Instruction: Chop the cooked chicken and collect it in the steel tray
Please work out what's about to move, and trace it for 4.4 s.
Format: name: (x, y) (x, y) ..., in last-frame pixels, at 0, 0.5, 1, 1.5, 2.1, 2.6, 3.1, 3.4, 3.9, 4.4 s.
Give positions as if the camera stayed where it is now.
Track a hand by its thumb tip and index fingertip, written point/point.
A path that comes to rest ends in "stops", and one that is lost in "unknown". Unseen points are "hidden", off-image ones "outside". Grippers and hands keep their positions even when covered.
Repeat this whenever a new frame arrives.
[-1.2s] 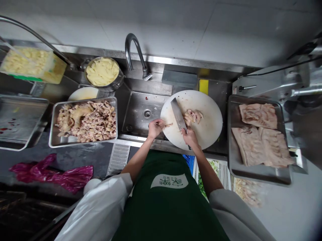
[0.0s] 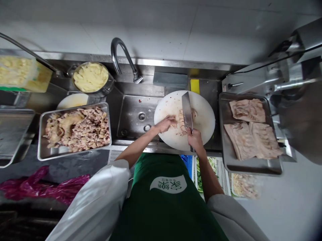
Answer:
steel cleaver: (188, 114) (172, 117) (190, 116) (210, 132) (210, 131) (173, 139) (182, 129) (179, 114) (178, 121) (184, 126)
left hand: (169, 126)/(177, 126) (164, 130)/(163, 127) (161, 125)/(165, 122) (180, 122)/(186, 116) (183, 121)/(187, 118) (169, 106)/(170, 105) (171, 126)/(170, 120) (159, 124)/(160, 126) (168, 129)/(172, 128) (172, 132)/(171, 127)
right hand: (188, 128)/(185, 134) (176, 131)/(175, 135) (189, 131)/(188, 138) (204, 147)/(203, 155) (205, 146)/(202, 153) (184, 154)/(183, 157) (185, 143)/(183, 147) (179, 135)/(177, 136) (179, 134)/(177, 140) (186, 140)/(182, 144)

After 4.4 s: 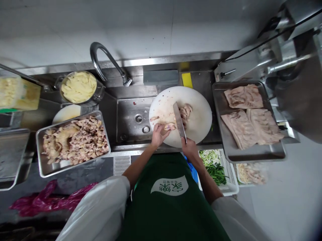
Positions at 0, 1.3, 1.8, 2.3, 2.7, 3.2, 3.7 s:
steel cleaver: (180, 123) (211, 124) (168, 142) (183, 128) (178, 117) (171, 116) hidden
left hand: (169, 131)/(167, 126) (182, 123)/(185, 122) (173, 115)/(170, 111) (174, 130)/(172, 126) (157, 120)/(157, 121) (166, 129)/(170, 127) (170, 131)/(173, 126)
right hand: (183, 137)/(181, 142) (206, 141)/(205, 151) (180, 156)/(179, 160) (188, 142)/(187, 146) (184, 138)/(183, 141) (176, 130)/(176, 135) unknown

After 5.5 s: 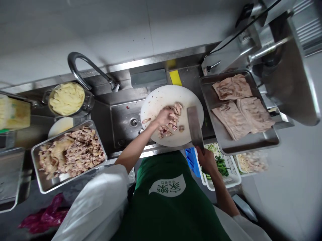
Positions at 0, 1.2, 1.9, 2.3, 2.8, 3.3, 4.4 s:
steel cleaver: (195, 128) (159, 120) (174, 117) (170, 119) (165, 121) (165, 118) (159, 122)
left hand: (174, 117)/(175, 116) (154, 131)/(155, 132) (167, 132)/(167, 128) (163, 132)/(163, 129) (165, 137)/(167, 135) (167, 137)/(169, 134) (164, 136)/(167, 133)
right hand: (196, 147)/(195, 155) (166, 135)/(166, 137) (177, 132)/(177, 136) unknown

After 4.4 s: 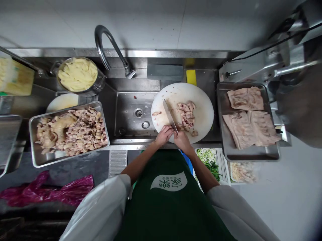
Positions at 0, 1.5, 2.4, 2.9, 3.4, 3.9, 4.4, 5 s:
steel cleaver: (170, 117) (184, 122) (178, 111) (187, 115) (175, 113) (170, 110) (169, 127) (165, 131)
left hand: (173, 132)/(175, 130) (180, 126)/(179, 123) (172, 121)/(175, 121) (173, 127)/(170, 123) (169, 129)/(169, 127) (164, 130)/(165, 130) (181, 94)/(182, 90) (187, 107)/(188, 106)
right hand: (174, 131)/(173, 135) (188, 136)/(188, 134) (183, 125)/(181, 131) (190, 131)/(187, 133) (179, 129)/(179, 132) (174, 130)/(172, 135) (179, 142)/(180, 147) (174, 142)/(174, 146)

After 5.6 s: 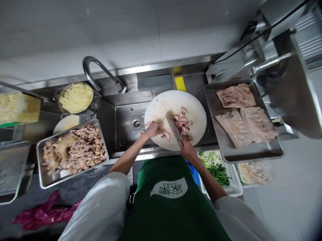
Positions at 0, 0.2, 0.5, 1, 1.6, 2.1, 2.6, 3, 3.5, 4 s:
steel cleaver: (174, 129) (168, 123) (163, 126) (180, 121) (165, 121) (160, 128) (164, 141) (167, 142) (172, 133) (166, 126)
left hand: (165, 132)/(162, 130) (150, 125)/(150, 126) (159, 134)/(159, 136) (167, 135)/(167, 133) (160, 139)/(161, 140) (161, 142)/(162, 141) (147, 123)/(148, 122) (176, 110)/(180, 110) (171, 110)/(170, 106) (159, 140)/(158, 138)
right hand: (180, 142)/(180, 143) (176, 141)/(176, 141) (170, 141)/(170, 144) (183, 137)/(183, 140) (170, 140)/(170, 142) (165, 141)/(165, 146) (177, 154)/(177, 157) (176, 152)/(176, 155) (181, 149)/(180, 152) (173, 141)/(174, 145)

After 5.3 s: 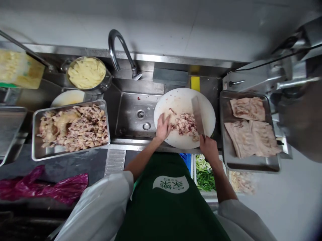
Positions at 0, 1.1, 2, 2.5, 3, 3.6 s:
steel cleaver: (198, 117) (200, 133) (199, 131) (114, 137) (154, 130) (198, 124)
pile of cooked chicken pieces: (185, 125) (190, 123) (194, 124) (95, 130) (79, 130) (79, 129)
left hand: (172, 124)/(170, 117) (199, 137)/(195, 122) (201, 134)/(196, 121) (112, 129)/(100, 124) (90, 130)/(76, 125) (120, 120)/(119, 114)
right hand: (200, 137)/(199, 140) (196, 146)/(197, 152) (193, 148)/(194, 157) (114, 148)/(122, 152) unknown

